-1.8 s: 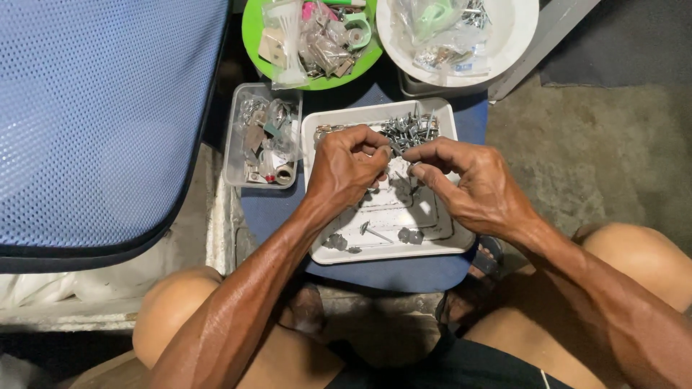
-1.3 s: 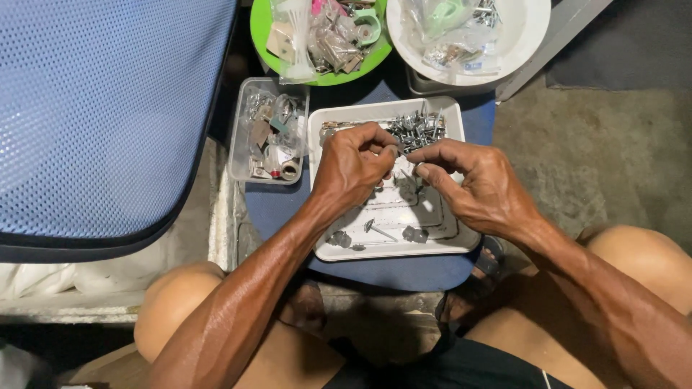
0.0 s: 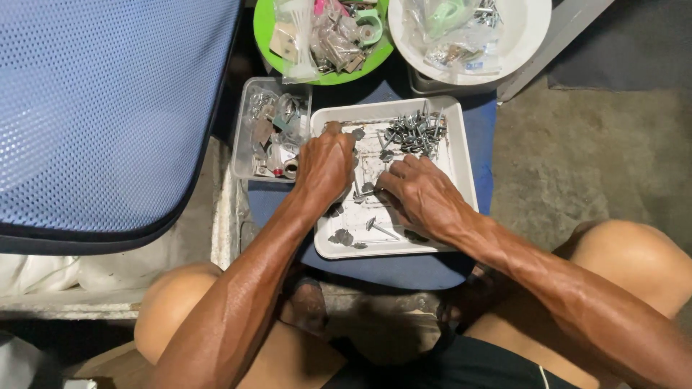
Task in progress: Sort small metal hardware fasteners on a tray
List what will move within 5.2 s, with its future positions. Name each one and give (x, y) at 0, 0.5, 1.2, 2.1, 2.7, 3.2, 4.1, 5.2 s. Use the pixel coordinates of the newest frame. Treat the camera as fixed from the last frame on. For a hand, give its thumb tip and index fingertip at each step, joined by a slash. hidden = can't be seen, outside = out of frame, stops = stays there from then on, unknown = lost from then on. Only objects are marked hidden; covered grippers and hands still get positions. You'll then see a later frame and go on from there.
umbrella-head roofing nail: (381, 178) (393, 174) (392, 176) (393, 170) (401, 162) (400, 165) (400, 163) hidden
umbrella-head roofing nail: hidden hidden hidden hidden hidden hidden (418, 150) (401, 160)
dark gray rubber washer: (358, 134) (358, 134) (358, 134) (358, 134) (358, 134) (358, 134) hidden (391, 140)
left hand: (346, 159)/(351, 154) (353, 164)/(351, 155) (354, 166)/(346, 156) (372, 151)/(383, 143) (389, 164)/(399, 158) (361, 194)/(362, 198) (358, 143)/(364, 139) (381, 137)/(389, 134)
right hand: (391, 198)/(385, 191) (405, 175)/(397, 172) (399, 179)/(393, 174) (404, 171)/(393, 165) (405, 165)/(400, 150) (408, 173)/(410, 159) (421, 161)/(412, 144) (411, 161)/(407, 150)

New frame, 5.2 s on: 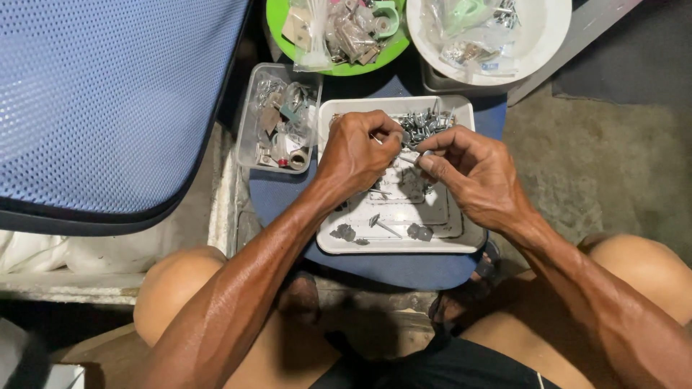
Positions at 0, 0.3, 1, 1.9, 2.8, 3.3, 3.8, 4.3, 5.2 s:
umbrella-head roofing nail: (414, 159) (416, 152) (421, 185) hidden hidden hidden hidden hidden hidden
umbrella-head roofing nail: (377, 191) (377, 191) (377, 191) (373, 189) (402, 162) (434, 148) (426, 163) (447, 144) (403, 146)
dark gray rubber washer: (336, 133) (336, 133) (336, 133) (336, 133) (336, 133) (336, 133) (367, 141) (402, 149) (400, 143)
left hand: (394, 134)/(402, 132) (402, 140)/(415, 141) (356, 167)/(362, 172) (330, 171)/(337, 177) (345, 225)/(344, 223) (382, 205)/(377, 204) (341, 131)/(345, 134) (389, 150)/(397, 150) (401, 143)/(403, 142)
right hand: (424, 161)/(421, 150) (421, 162)/(422, 142) (431, 205)/(434, 195) (386, 193)/(383, 184) (418, 175)/(396, 157) (436, 160)/(435, 138) (429, 166)/(427, 154) (443, 149)/(452, 135) (413, 149)/(404, 138)

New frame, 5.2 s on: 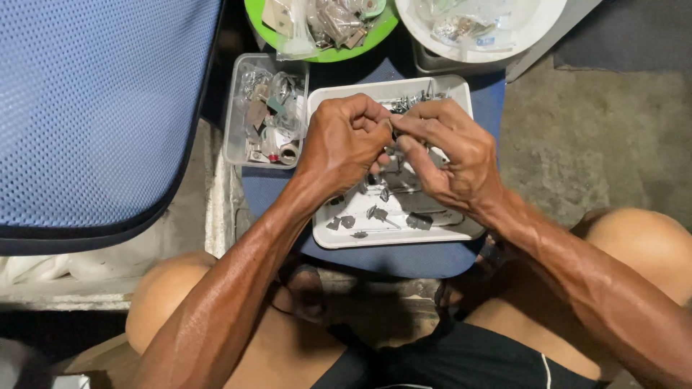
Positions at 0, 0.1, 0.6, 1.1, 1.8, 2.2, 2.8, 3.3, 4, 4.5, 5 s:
umbrella-head roofing nail: (394, 131) (395, 131) (362, 131) (340, 123) stops
umbrella-head roofing nail: (391, 193) (391, 193) (391, 193) (389, 190) (424, 153) (427, 142) (427, 135) (414, 143) (413, 171) hidden hidden
umbrella-head roofing nail: (381, 217) (381, 217) (381, 217) (381, 217) (381, 217) (381, 217) (381, 217) (381, 217) (381, 217) (398, 210) (412, 156)
dark gray rubber washer: (389, 128) (391, 128) (364, 133) (350, 130) stops
left hand: (391, 127)/(393, 126) (387, 127)/(396, 124) (359, 135)/(362, 136) (346, 171)/(347, 171) (367, 183)/(363, 183) (397, 142)/(407, 118) (397, 145)/(403, 148) (407, 152)/(408, 144) (376, 218)/(358, 199) (383, 210)/(375, 207) (400, 165)/(400, 148)
right hand: (404, 134)/(393, 122) (404, 129)/(395, 116) (415, 136)/(406, 130) (384, 195)/(391, 191) (437, 155)/(425, 146) (440, 141)/(429, 131) (435, 138)/(431, 123) (429, 148)/(426, 134) (436, 197)/(431, 175) (408, 212)/(399, 200) (425, 163)/(424, 164)

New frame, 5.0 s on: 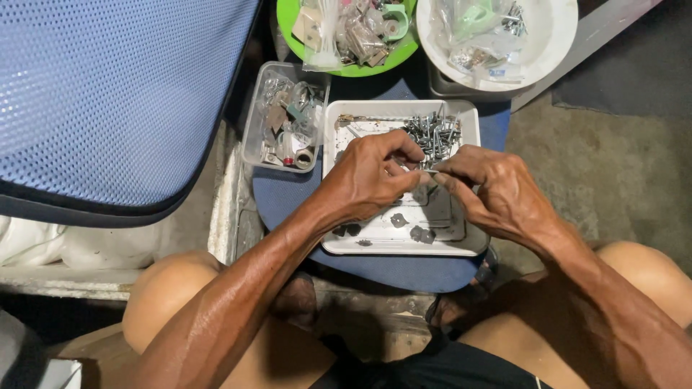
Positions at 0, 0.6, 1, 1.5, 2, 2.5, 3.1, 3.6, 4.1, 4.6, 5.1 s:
umbrella-head roofing nail: (428, 172) (428, 179) (436, 158) (416, 165) hidden hidden hidden hidden hidden hidden hidden
umbrella-head roofing nail: hidden hidden hidden hidden (414, 166) (434, 164) (432, 159) (434, 189) hidden hidden hidden
umbrella-head roofing nail: hidden hidden hidden hidden hidden hidden hidden (415, 168) (395, 154) (420, 170) (428, 178)
left hand: (415, 180)/(416, 164) (423, 186)/(423, 178) (423, 158)/(423, 154) (395, 131)/(385, 127) (397, 152)/(397, 150) (414, 165)/(419, 165) (417, 169)/(421, 167) (410, 181)/(397, 181) (392, 165)/(387, 156) (402, 175)/(400, 177) (416, 176)/(422, 180)
right hand: (438, 180)/(437, 181) (432, 183)/(430, 186) (435, 159)/(433, 150) (418, 191)/(417, 168) (442, 196)/(429, 187) (456, 171)/(451, 158) (441, 160)/(439, 162) (447, 189)/(451, 185) (437, 186)/(428, 171) (436, 177)/(437, 167) (431, 182)/(430, 173)

